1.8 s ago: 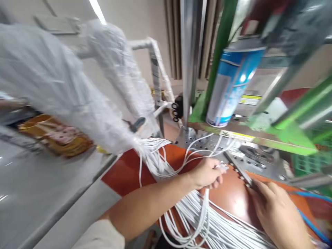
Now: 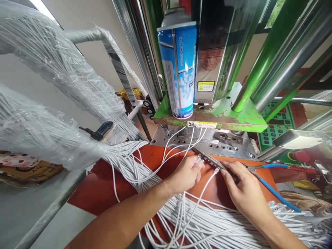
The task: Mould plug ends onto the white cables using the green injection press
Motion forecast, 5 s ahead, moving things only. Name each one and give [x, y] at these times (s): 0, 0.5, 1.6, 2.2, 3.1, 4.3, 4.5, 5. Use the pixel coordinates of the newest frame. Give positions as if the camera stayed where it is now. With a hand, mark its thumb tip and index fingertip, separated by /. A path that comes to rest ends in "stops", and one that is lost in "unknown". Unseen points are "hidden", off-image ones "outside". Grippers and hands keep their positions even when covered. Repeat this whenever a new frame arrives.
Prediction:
metal plug-holder bar: [214, 163] [211, 165] [211, 164] [209, 161] [211, 166] [204, 167] [205, 167] [208, 172]
bunch of four white cables: [190, 138] [190, 138] [190, 138] [190, 138] [190, 138] [190, 138] [190, 138] [197, 132]
left hand: [205, 163]/[204, 170] [206, 165]/[205, 172] [200, 161]/[197, 167] [198, 156]/[197, 164] [195, 155]/[193, 166] [189, 145]/[189, 146] [187, 144]/[186, 140] [204, 141]/[193, 131]
right hand: [222, 169]/[218, 166] [216, 176]/[213, 168] [218, 176]/[214, 169] [220, 171]/[218, 166] [219, 177]/[214, 172] [215, 174]/[209, 168] [219, 171]/[214, 163] [210, 110]/[210, 113]

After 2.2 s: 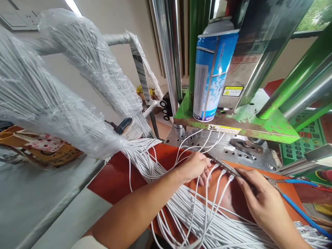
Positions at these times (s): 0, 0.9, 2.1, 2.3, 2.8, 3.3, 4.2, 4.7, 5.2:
metal plug-holder bar: [226, 167] [230, 172] [222, 173] [223, 173] [226, 178] stops
metal plug-holder bar: hidden hidden hidden hidden [218, 123] [221, 134] [227, 156] [227, 163] [227, 163]
bunch of four white cables: [206, 140] [206, 140] [206, 140] [206, 140] [213, 137] [213, 131] [234, 200] [208, 198] hidden
left hand: [213, 160]/[212, 169] [209, 160]/[207, 170] [206, 149]/[206, 150] [204, 147]/[204, 144] [220, 146]/[208, 135] [229, 133]/[220, 133] [249, 215]/[240, 227] [202, 182]/[199, 184] [222, 231]/[222, 206]
right hand: [238, 179]/[234, 173] [237, 185]/[231, 179] [232, 182]/[225, 174] [237, 179]/[230, 170] [228, 115]/[227, 119] unknown

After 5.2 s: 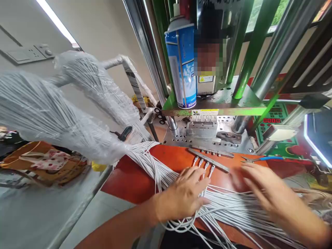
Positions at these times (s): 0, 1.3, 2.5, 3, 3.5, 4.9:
bunch of four white cables: [200, 174] [205, 135] [200, 137] stops
left hand: [208, 198]/[209, 182] [201, 131]/[205, 125] unknown
right hand: [234, 176]/[227, 168] [209, 119]/[207, 115] [274, 230]/[260, 207] [276, 242]/[270, 215] outside/[280, 216] [262, 246]/outside

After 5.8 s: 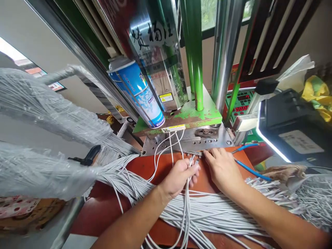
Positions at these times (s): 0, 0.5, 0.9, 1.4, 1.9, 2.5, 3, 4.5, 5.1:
metal plug-holder bar: [196, 153] [201, 159] [200, 160] [200, 159] [200, 157] [198, 158] [196, 160] [194, 168] [194, 168]
blue-handled cutting pliers: [240, 155] [240, 155] [240, 155] [240, 155] [240, 155] [240, 155] [240, 155] [225, 162] [225, 149]
bunch of four white cables: [188, 178] [191, 181] [191, 182] [191, 182] [185, 182] [186, 184] [186, 185] [185, 181] [184, 179]
left hand: [202, 164]/[199, 168] [206, 170]/[200, 177] [204, 173]/[199, 179] [204, 172]/[199, 179] [195, 160]/[195, 166] [195, 163]/[196, 171] [194, 163]/[196, 173] [187, 156]/[185, 157] [184, 154]/[181, 159]
right hand: [210, 157]/[203, 151] [209, 167]/[211, 171] [208, 169]/[209, 170] [207, 169]/[209, 171] [208, 164]/[208, 164] [207, 166]/[207, 166] [206, 170]/[205, 167] [215, 165]/[226, 165] [221, 157]/[229, 162]

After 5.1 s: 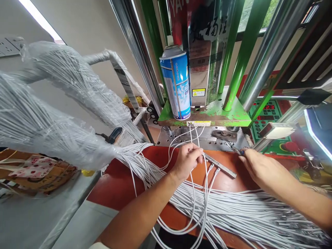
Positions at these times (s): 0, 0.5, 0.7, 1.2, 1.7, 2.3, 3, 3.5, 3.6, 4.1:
metal plug-holder bar: [219, 166] [219, 166] [219, 166] [219, 166] [218, 162] [228, 162] [229, 166] [227, 162] [227, 163] [223, 159]
blue-handled cutting pliers: [244, 154] [221, 161] [220, 160] [220, 161] [247, 157] stops
bunch of four white cables: [202, 173] [204, 175] [204, 174] [205, 174] [205, 178] [207, 180] [205, 184] [208, 181] stops
left hand: [204, 150]/[200, 154] [205, 149]/[202, 156] [203, 149]/[201, 155] [203, 149]/[200, 156] [212, 155]/[208, 160] [211, 163]/[211, 168] [213, 162]/[213, 169] [213, 162]/[213, 169] stops
right hand: [239, 160]/[247, 166] [218, 166]/[228, 172] [218, 166]/[226, 170] [218, 166]/[226, 173] [229, 165]/[231, 162] [234, 175]/[237, 179] [234, 177]/[234, 180] [236, 173]/[234, 173] [236, 174]/[234, 174] [235, 176]/[232, 171]

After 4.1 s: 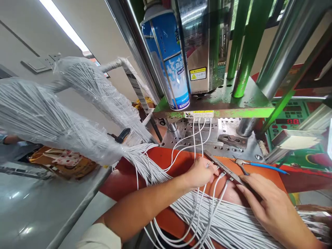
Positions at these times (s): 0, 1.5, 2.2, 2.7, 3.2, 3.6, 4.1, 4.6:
metal plug-holder bar: hidden hidden hidden hidden [212, 123] [231, 153] [237, 164] [237, 164]
bunch of four white cables: [200, 132] [200, 132] [202, 134] [203, 143] [200, 146] [202, 186] [219, 205] [223, 201]
white plastic moulding sprue: hidden hidden hidden [213, 127] [210, 133] [226, 180] [259, 186] hidden
left hand: [218, 168]/[217, 176] [211, 164]/[210, 170] [209, 146]/[199, 136] [203, 133]/[210, 140] [202, 143]/[207, 152] [194, 194]/[197, 204] [215, 216]/[202, 223] [224, 209]/[210, 219]
right hand: [239, 189]/[238, 183] [236, 186]/[235, 183] [206, 111]/[208, 109] [219, 121]/[221, 119] [225, 124]/[224, 125] [242, 153]/[242, 157] [268, 178]/[249, 173] outside

